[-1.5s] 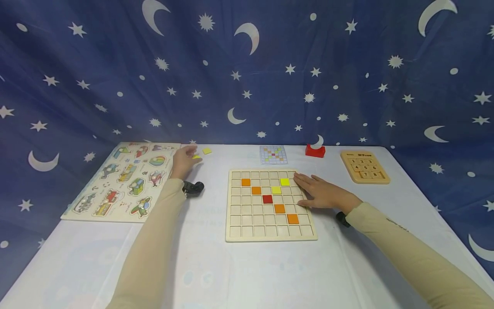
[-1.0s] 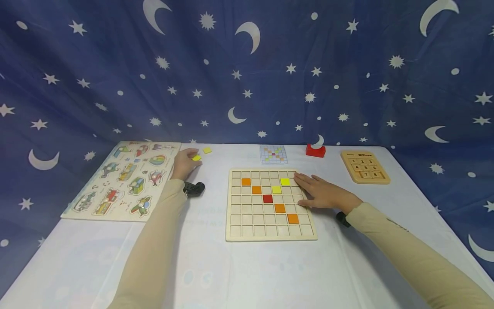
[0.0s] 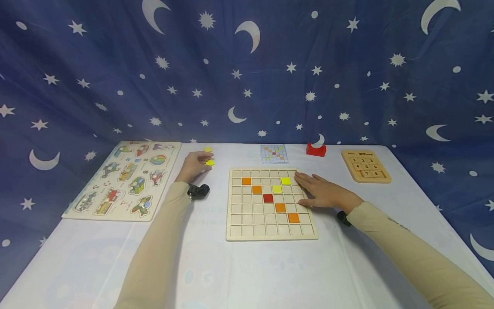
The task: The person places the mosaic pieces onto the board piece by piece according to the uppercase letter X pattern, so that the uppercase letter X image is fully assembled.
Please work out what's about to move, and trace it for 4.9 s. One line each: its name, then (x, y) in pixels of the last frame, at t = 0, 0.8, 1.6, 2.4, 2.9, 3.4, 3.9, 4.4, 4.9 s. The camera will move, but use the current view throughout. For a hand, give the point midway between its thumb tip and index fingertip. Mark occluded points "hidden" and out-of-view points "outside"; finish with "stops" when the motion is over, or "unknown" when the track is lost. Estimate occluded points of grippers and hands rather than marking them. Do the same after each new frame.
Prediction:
yellow square mosaic tile: (210, 162) (216, 165) (223, 167) (252, 189) (258, 204) stops
left hand: (210, 162) (213, 166) (221, 168) (250, 190) (256, 206) (257, 209) (256, 208) (253, 201) (236, 167)

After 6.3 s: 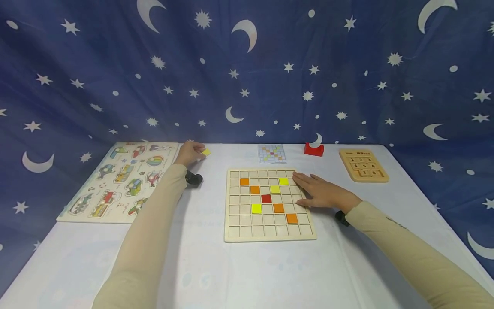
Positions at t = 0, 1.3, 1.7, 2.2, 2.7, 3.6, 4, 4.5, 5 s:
yellow square mosaic tile: (206, 152) (214, 156) (215, 158) (222, 156) (231, 164) (243, 207) (245, 216) stops
left hand: (206, 152) (212, 158) (212, 159) (220, 158) (231, 166) (242, 210) (243, 218) stops

